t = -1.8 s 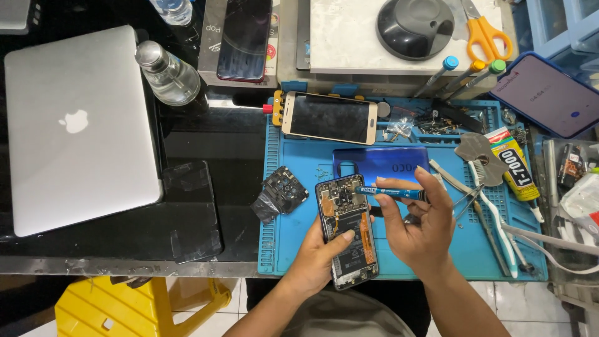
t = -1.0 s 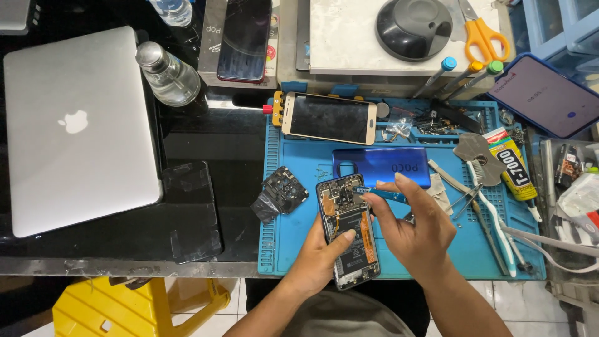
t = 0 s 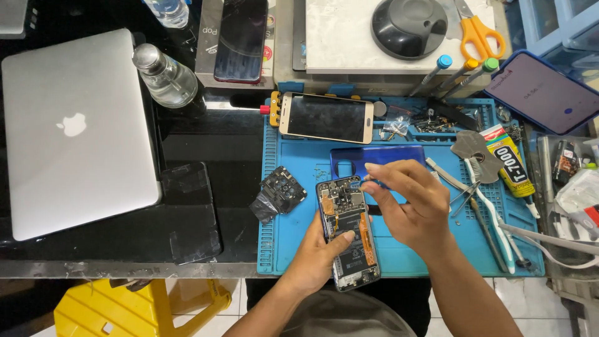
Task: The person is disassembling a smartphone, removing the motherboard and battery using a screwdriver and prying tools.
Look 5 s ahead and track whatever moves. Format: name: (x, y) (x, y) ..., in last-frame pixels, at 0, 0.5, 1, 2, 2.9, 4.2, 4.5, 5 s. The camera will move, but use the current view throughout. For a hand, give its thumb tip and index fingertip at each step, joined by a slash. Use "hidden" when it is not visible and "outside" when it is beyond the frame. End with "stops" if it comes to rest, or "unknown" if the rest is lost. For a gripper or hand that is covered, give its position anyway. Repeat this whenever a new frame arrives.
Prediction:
blue precision screwdriver: (376, 183) (375, 176) (374, 178) (375, 176) (380, 178) (389, 174) (402, 165) (418, 159)
right hand: (365, 187)/(371, 170) (363, 189)/(375, 157) (363, 189)/(374, 160) (373, 186)/(381, 151) (374, 182)/(382, 160) (388, 180)/(399, 146) (410, 164)/(432, 130) (434, 151)/(448, 124)

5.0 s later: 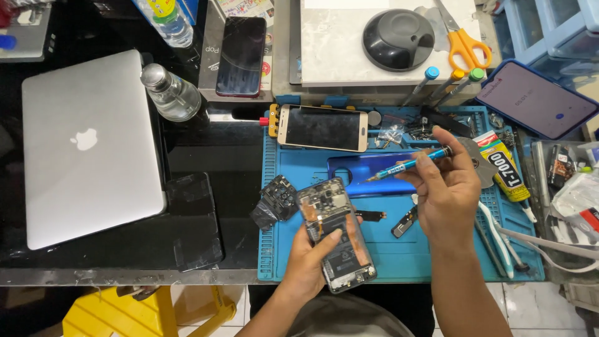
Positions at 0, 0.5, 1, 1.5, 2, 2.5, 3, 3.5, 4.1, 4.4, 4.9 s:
opened smartphone with exposed motherboard and battery: (336, 235) (287, 234) (288, 234) (308, 232) (351, 233) (354, 222) (359, 206) (355, 212) (356, 216) (351, 224) (344, 225)
blue precision screwdriver: (408, 165) (370, 184) (358, 224) (353, 237) hidden hidden hidden hidden hidden hidden hidden
left hand: (339, 232)/(342, 211) (284, 234)/(284, 204) (285, 233)/(288, 204) (311, 237)/(318, 205) (334, 211)/(338, 193) (331, 192)/(333, 184) (337, 179)/(355, 168) (336, 187)/(353, 174) (337, 189)/(354, 178) (331, 184)/(356, 181) (330, 184)/(350, 185)
right hand: (422, 157)/(434, 131) (373, 184)/(387, 176) (367, 240)/(382, 239) (358, 247)/(358, 239) (367, 216)/(366, 200) (375, 186)/(371, 166) (372, 172)/(365, 161) (370, 171)/(357, 169) (372, 169)/(359, 169) (414, 153)/(400, 151) (410, 161)/(400, 159)

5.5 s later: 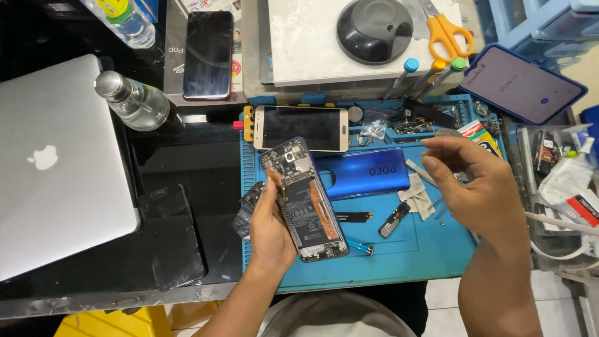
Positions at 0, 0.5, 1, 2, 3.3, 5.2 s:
opened smartphone with exposed motherboard and battery: (304, 199) (299, 204) (320, 221) (320, 216) (313, 217) (305, 226)
white spouted pouch with red label: (567, 187) (567, 187) (567, 187) (567, 187) (567, 187) (579, 161)
left hand: (269, 182)/(291, 172) (275, 182)/(287, 177) (304, 189)/(318, 188) (304, 184)/(318, 190) (296, 189)/(307, 186) (284, 199)/(298, 189)
right hand: (428, 163)/(426, 146) (402, 219)/(400, 207) (362, 195)/(354, 191) (376, 184)/(369, 182) outside (584, 210)/(587, 206)

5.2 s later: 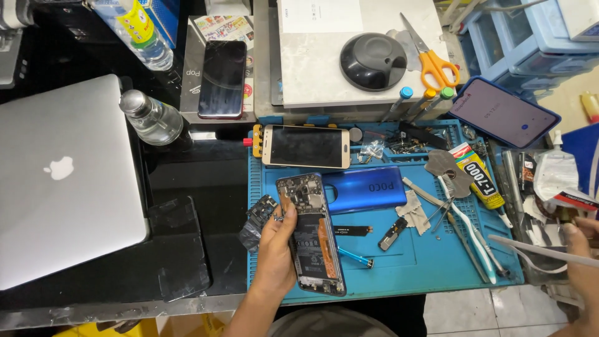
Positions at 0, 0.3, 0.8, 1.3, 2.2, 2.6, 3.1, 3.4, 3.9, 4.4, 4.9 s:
opened smartphone with exposed motherboard and battery: (311, 234) (302, 255) (294, 252) (296, 253) (296, 251) (321, 249) (317, 250) (313, 250) (320, 251) stops
flat metal prying tool: (424, 195) (424, 195) (424, 195) (424, 195) (424, 195) (414, 182) (443, 186) (442, 182) (389, 215) (371, 221) (371, 220)
left hand: (293, 207)/(304, 199) (284, 228)/(293, 217) (275, 227)/(282, 216) (276, 227)/(284, 217) (278, 226)/(280, 222) (303, 223)/(313, 215) (300, 225)/(310, 216) (295, 225)/(303, 218) (304, 223)/(315, 213) stops
right hand: (569, 225)/(571, 221) (539, 226)/(546, 218) (553, 204)/(576, 181) (542, 214)/(556, 218) (429, 213)/(428, 197) (413, 185)/(412, 169) (443, 172)/(435, 154) (422, 178)/(420, 170) (370, 217)/(371, 207) (354, 222)/(358, 216) (354, 223)/(359, 217)

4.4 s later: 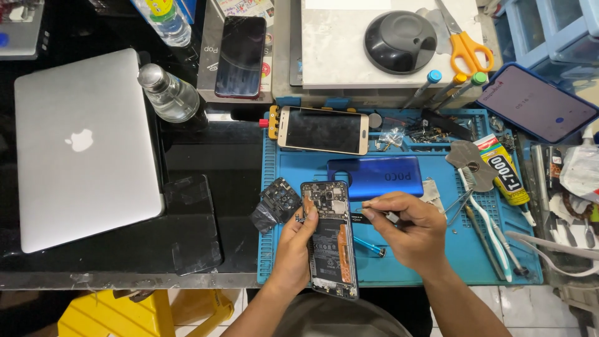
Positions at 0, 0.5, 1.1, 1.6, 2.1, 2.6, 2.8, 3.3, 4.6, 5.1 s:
opened smartphone with exposed motherboard and battery: (329, 240) (329, 239) (329, 239) (331, 236) (339, 231) (336, 194) (343, 186) (353, 212) stops
flat metal prying tool: (386, 213) (386, 212) (384, 215) (383, 218) (398, 215) (442, 171) (442, 170) (450, 179) stops
left hand: (316, 210)/(328, 204) (314, 209)/(328, 205) (314, 209)/(327, 204) (318, 209)/(328, 201) (327, 206)/(338, 199) (327, 160)/(333, 176) (335, 154)/(344, 166) (360, 183)/(361, 187) (366, 181)/(369, 188) (364, 181)/(367, 187)
right hand: (368, 213)/(372, 207) (367, 214)/(373, 208) (365, 216)/(371, 209) (361, 217)/(367, 213) (381, 216)/(385, 211) (426, 176)/(420, 166) (426, 174)/(420, 166) (394, 183)/(384, 177) (393, 179)/(385, 181) (392, 182)/(386, 186)

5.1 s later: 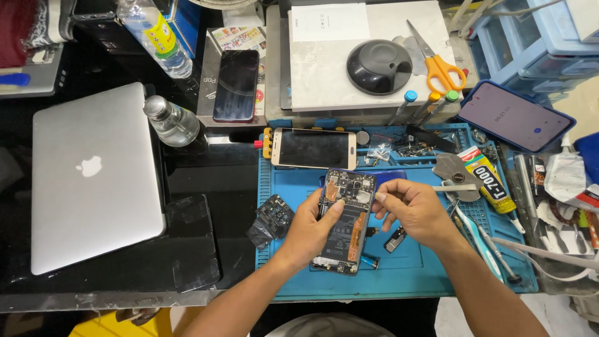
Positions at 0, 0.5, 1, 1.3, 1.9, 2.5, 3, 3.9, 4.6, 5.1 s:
opened smartphone with exposed motherboard and battery: (343, 222) (343, 223) (334, 212) (343, 222) (342, 222) (336, 226) stops
left hand: (348, 195)/(352, 201) (350, 198)/(355, 199) (332, 187)/(338, 188) (347, 196)/(350, 199) (348, 198)/(351, 201) (361, 202)/(342, 210) (362, 204)/(344, 209) (361, 198)/(341, 210) stops
right hand: (379, 195)/(374, 199) (378, 195)/(376, 200) (387, 186)/(384, 191) (379, 192)/(375, 192) (376, 193)/(372, 197) (368, 203)/(366, 208) (370, 206)/(369, 210) (369, 205)/(367, 200) (369, 202)/(365, 205) (368, 199)/(365, 203)

